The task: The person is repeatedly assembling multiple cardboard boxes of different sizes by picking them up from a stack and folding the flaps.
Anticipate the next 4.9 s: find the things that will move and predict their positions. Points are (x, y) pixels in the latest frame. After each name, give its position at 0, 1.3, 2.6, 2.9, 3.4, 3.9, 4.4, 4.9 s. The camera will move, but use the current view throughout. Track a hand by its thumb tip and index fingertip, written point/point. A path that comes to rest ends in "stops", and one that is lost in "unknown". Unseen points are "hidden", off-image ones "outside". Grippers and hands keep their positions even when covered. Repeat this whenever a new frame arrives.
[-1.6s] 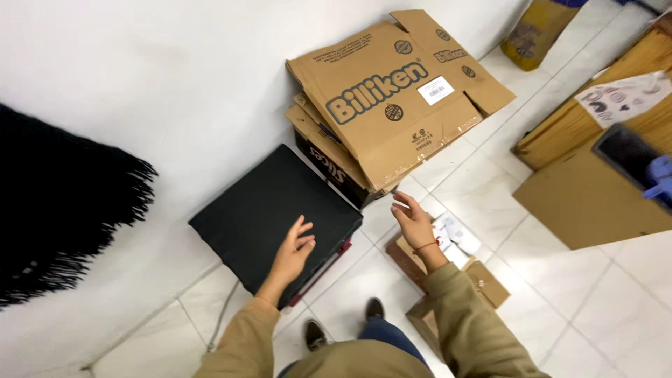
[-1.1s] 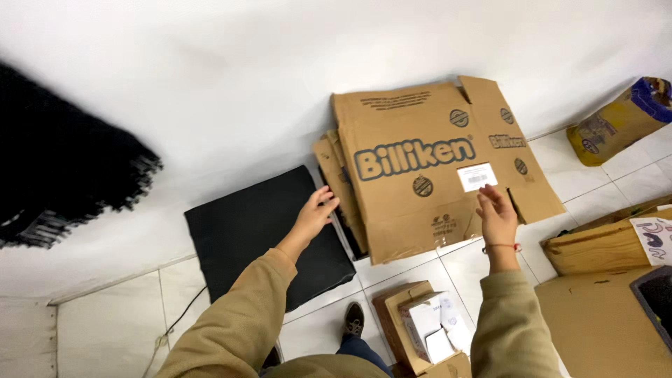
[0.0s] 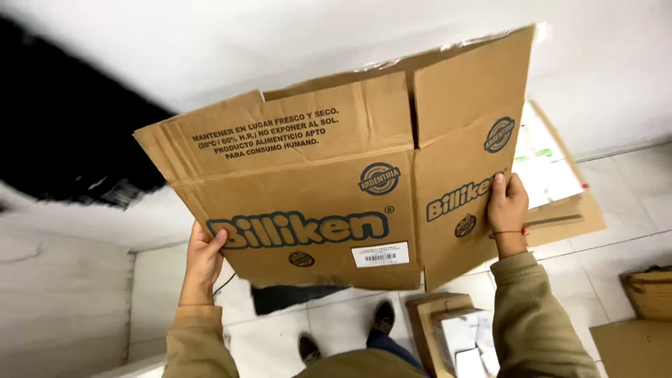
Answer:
brown Billiken cardboard box: (352, 178) (182, 218) (259, 218) (248, 233) (276, 228) (308, 233) (311, 224) (295, 224)
left hand: (226, 227)/(213, 206) (165, 223)/(106, 205) (176, 276)/(171, 277) (184, 283)/(174, 290) (192, 288)/(182, 287) (230, 239)/(218, 220) (280, 214)/(270, 190) (262, 217)/(270, 193)
right hand: (503, 174)/(500, 188) (218, 136)/(242, 84) (345, 249)/(367, 243) (238, 239)/(254, 169) (272, 223)/(247, 192) (258, 225)/(244, 210) (419, 226)/(429, 177) (346, 217)/(345, 214)

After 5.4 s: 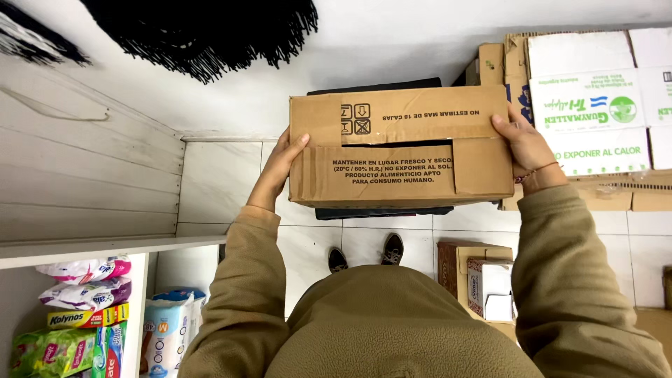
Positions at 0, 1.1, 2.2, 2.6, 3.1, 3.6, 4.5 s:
brown Billiken cardboard box: (399, 147) (391, 113) (389, 144) (392, 153) (387, 153) stops
left hand: (306, 135)/(306, 122) (275, 150)/(272, 126) (306, 187)/(289, 187) (318, 188)/(300, 128) (294, 134)/(296, 132) (315, 153)/(323, 123) (349, 174)/(345, 137)
right hand: (496, 114)/(492, 99) (552, 111)/(525, 129) (347, 147)/(358, 115) (362, 143)/(363, 133) (362, 158)/(370, 138) (366, 161)/(372, 152) (461, 153)/(495, 114)

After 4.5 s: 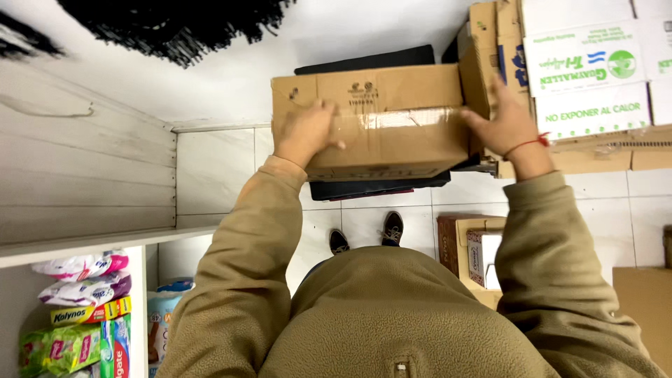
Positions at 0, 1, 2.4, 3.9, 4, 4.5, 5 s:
brown Billiken cardboard box: (378, 121) (366, 124) (376, 154) (434, 253) (434, 254) (429, 253) (429, 244)
left hand: (341, 150)/(334, 111) (456, 54)/(435, 62) (280, 99)/(302, 101) (433, 228)/(442, 206) (432, 227)/(440, 207) (423, 227)/(443, 214) (424, 242)/(447, 226)
right hand: (456, 119)/(489, 76) (435, 155)/(438, 129) (506, 203)/(465, 188) (454, 297)/(449, 303) (454, 296)/(452, 304) (432, 285)/(443, 296) (430, 298)/(444, 305)

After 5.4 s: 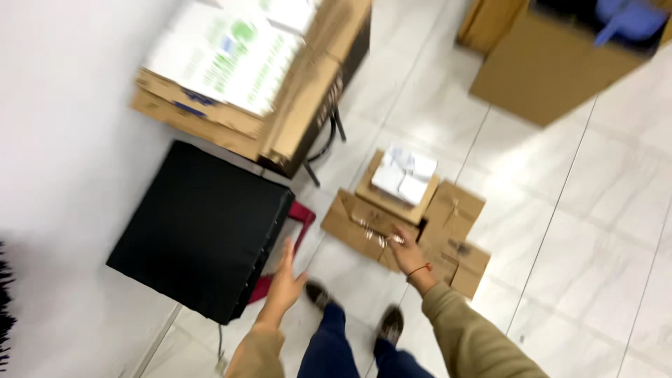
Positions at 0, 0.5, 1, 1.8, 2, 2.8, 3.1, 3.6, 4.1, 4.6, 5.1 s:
white Guaymallen box with green print: (236, 42) (236, 42) (236, 42) (236, 42) (236, 42) (236, 42) (218, 44) (86, 161) (145, 236) (118, 241) (107, 235)
left hand: (305, 271)/(290, 237) (194, 300)/(155, 278) (206, 305)/(178, 285) (145, 258)/(130, 233) (159, 229)/(147, 205) (197, 116)/(186, 78) (194, 113)/(204, 87) (38, 284)/(24, 277) (130, 334)/(116, 334) (101, 297)/(32, 311) (98, 305)/(50, 279)
right hand: (388, 236)/(396, 224) (276, 195)/(276, 184) (280, 140)/(286, 128) (265, 128)/(260, 104) (256, 124)/(254, 88) (257, 107)/(242, 94) (207, 113)/(195, 112) (72, 137)/outside (167, 196)/(148, 156) (164, 216)/(152, 184) (164, 216)/(163, 191)

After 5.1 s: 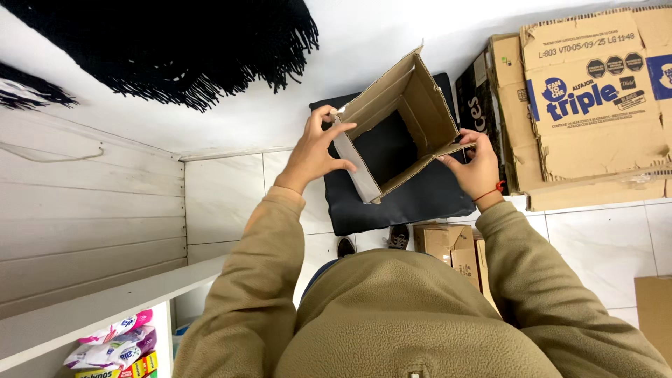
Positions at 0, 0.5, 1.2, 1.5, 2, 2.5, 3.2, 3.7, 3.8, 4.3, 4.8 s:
white Guaymallen box with green print: (397, 128) (399, 134) (399, 139) (410, 134) (415, 133) (409, 135) (401, 132) (393, 132) (393, 132) (399, 110) (388, 151)
left hand: (359, 176)/(355, 126) (340, 151)/(332, 148) (389, 151)/(387, 114) (441, 148)/(412, 108) (438, 156)/(419, 96) (436, 140)/(420, 97) (402, 66)/(390, 93) (413, 138)/(408, 110) (366, 121)/(348, 94) (313, 119)/(326, 114) (360, 193)/(347, 160)
right hand: (438, 157)/(464, 145) (447, 161)/(455, 156) (429, 151)/(443, 138) (429, 146)/(455, 96) (447, 109)/(492, 87) (474, 145)/(460, 105) (429, 171)/(421, 143) (434, 153)/(444, 131) (441, 144)/(463, 120) (498, 113)/(464, 114) (427, 173)/(438, 143)

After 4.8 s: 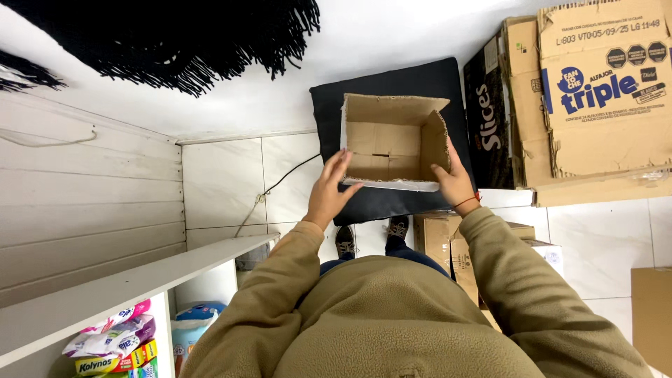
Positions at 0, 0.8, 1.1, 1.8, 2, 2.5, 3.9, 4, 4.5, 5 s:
white Guaymallen box with green print: (394, 142) (381, 156) (385, 159) (383, 154) (386, 151) (391, 158) (506, 340) (521, 355) (540, 356) (537, 352)
left hand: (363, 185)/(350, 150) (366, 164)/(347, 132) (385, 157)/(346, 125) (351, 139)/(339, 123) (330, 135)/(322, 126) (373, 158)/(343, 142) (506, 320)/(513, 300) (521, 331)/(530, 315) (528, 335)/(552, 338) (505, 333)/(514, 329)
right hand: (433, 165)/(446, 133) (402, 183)/(423, 147) (392, 186)/(404, 155) (415, 125)/(405, 120) (419, 137)/(409, 129) (423, 160)/(436, 145) (511, 362)/(507, 373) (528, 370)/outside (538, 371)/outside (512, 352)/(535, 365)

